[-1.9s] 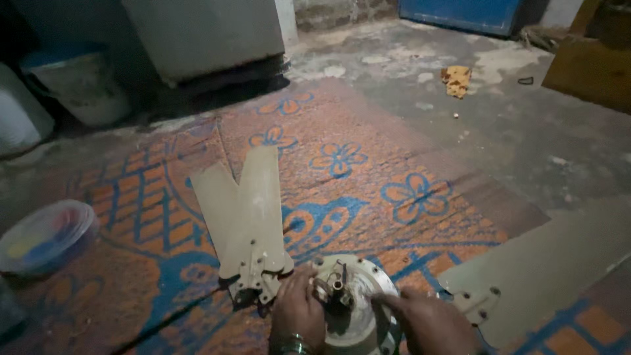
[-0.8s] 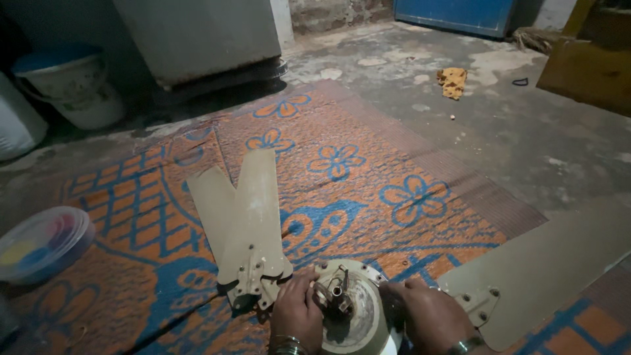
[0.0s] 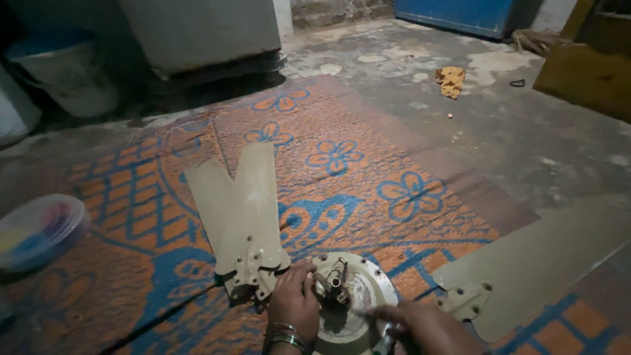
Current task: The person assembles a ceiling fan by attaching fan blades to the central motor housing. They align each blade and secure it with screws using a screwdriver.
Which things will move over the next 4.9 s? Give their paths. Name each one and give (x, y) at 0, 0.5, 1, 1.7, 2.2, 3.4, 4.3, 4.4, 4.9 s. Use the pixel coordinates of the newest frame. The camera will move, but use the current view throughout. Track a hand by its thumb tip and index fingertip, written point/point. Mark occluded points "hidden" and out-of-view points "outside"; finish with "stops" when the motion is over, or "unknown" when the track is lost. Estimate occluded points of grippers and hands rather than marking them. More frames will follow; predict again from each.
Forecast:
blue-handled screwdriver: (377, 319) (389, 306) (368, 312) (359, 320) (361, 322) (365, 320) (381, 292) (387, 303) (391, 308)
right hand: (406, 342)/(366, 311) (416, 337)/(387, 307) (390, 340)/(367, 305) (398, 350)/(363, 316) (377, 348)/(355, 315) (400, 340)/(371, 317) (394, 319)/(380, 285) (397, 324)/(382, 288) (416, 328)/(388, 302)

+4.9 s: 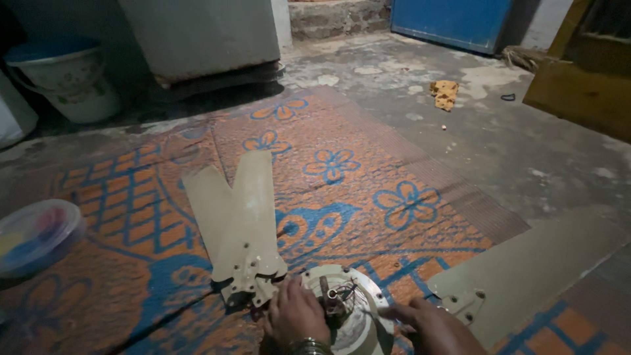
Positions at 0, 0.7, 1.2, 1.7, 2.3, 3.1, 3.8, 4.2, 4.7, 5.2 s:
blue-handled screwdriver: (386, 316) (388, 313) (393, 315) (368, 304) (365, 307) (360, 299) (370, 301) (359, 319) (355, 318) (350, 327)
left hand: (305, 287)/(296, 275) (310, 278)/(310, 274) stops
right hand: (411, 335)/(384, 310) (421, 338)/(382, 309) (430, 342)/(395, 311) (393, 345)/(371, 297) (383, 334)/(376, 306) (378, 320)/(367, 297) (377, 313)/(373, 306) (383, 337)/(366, 318) (365, 336)/(357, 312) (357, 347)/(360, 334)

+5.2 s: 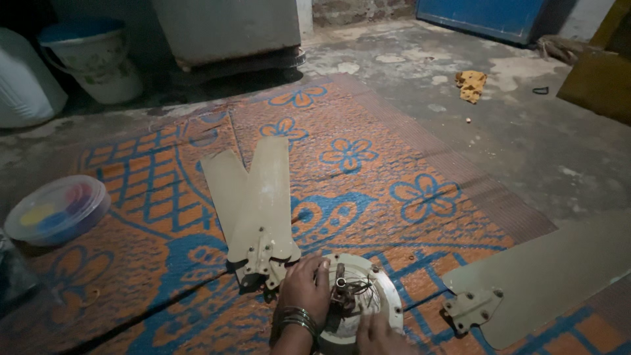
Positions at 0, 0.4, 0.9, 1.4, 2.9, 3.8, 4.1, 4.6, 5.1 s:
blue-handled screwdriver: (363, 313) (363, 304) (363, 311) (361, 300) (364, 302) (370, 306) (373, 314) (372, 303) (367, 314)
right hand: (369, 332)/(373, 319) (368, 328)/(373, 313) (368, 331)/(371, 311) (368, 320)/(373, 307) (377, 336)/(374, 314) (376, 335)/(380, 325) (385, 329)/(384, 317) (378, 330)/(380, 311) (378, 330)/(378, 313)

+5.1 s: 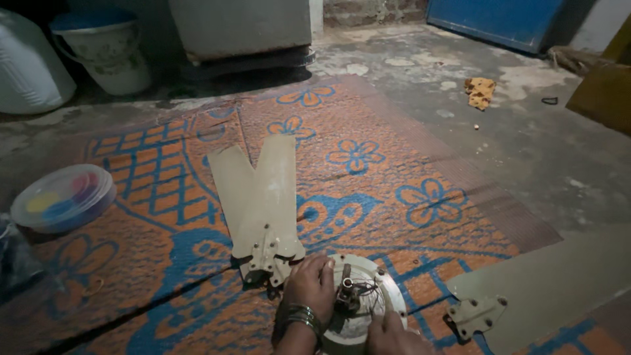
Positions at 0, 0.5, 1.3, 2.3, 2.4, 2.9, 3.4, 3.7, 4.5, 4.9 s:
blue-handled screwdriver: (373, 316) (375, 308) (372, 310) (373, 310) (372, 301) (381, 319) (380, 295) (380, 298) (434, 318) (417, 318)
left hand: (331, 260)/(329, 258) (330, 262)/(327, 261) (331, 261)/(329, 259) (330, 259)/(327, 256) (328, 260)/(326, 259) (331, 262)/(328, 254) (325, 259)/(328, 255) (321, 262)/(328, 248) (310, 258)/(314, 250) (303, 274)/(302, 263)
right hand: (383, 332)/(384, 315) (387, 333)/(389, 321) (383, 321)/(387, 315) (384, 333)/(384, 318) (382, 326)/(383, 309) (384, 330)/(388, 322) (383, 324)/(385, 311) (384, 322)/(384, 309) (436, 320)/(429, 305) (416, 318)/(417, 293)

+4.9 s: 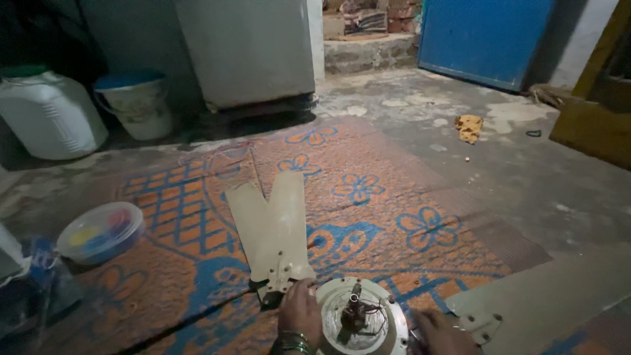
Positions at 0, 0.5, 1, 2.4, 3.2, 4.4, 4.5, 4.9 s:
round cream fan motor housing: (357, 318) (357, 313) (354, 312) (339, 334) (331, 341) (371, 328) (375, 330) (364, 324)
blue-handled screwdriver: (418, 340) hidden hidden hidden hidden outside stops
left hand: (309, 295)/(308, 285) (345, 327)/(346, 297) (329, 301)/(335, 287) (342, 334)/(318, 307) outside/(315, 328) (364, 323)/(365, 296) (371, 338)/(373, 300) (363, 332)/(342, 293)
right hand: (416, 340)/(417, 316) (378, 325)/(375, 303) (378, 322)/(377, 294) (414, 319)/(425, 298) (369, 330)/(371, 300) (385, 353)/(385, 328) (387, 354)/(386, 319) (377, 347)/(385, 319)

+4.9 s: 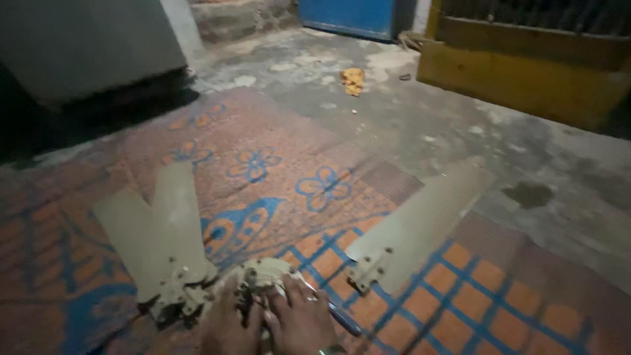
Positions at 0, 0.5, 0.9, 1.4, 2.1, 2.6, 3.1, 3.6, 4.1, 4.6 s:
beige fan blade with bracket: (419, 228) (419, 228) (419, 228) (419, 228) (419, 228) (426, 221) (416, 223) (415, 225) (404, 221) (425, 192)
left hand: (259, 305)/(233, 276) (249, 302)/(239, 269) (251, 293)/(242, 273) (240, 292)/(243, 272) (229, 290)/(226, 269) (273, 289)/(280, 268) (330, 273)/(328, 262) (352, 270)/(345, 268) (346, 269)/(343, 266) (257, 245)/(256, 237)
right hand: (268, 316)/(274, 287) (279, 297)/(283, 280) (288, 290)/(286, 271) (292, 285)/(296, 263) (327, 264)/(345, 250) (360, 277)/(369, 243) (385, 247)/(409, 249) (398, 238)/(405, 247) (403, 226)/(398, 228) (379, 229)/(382, 225)

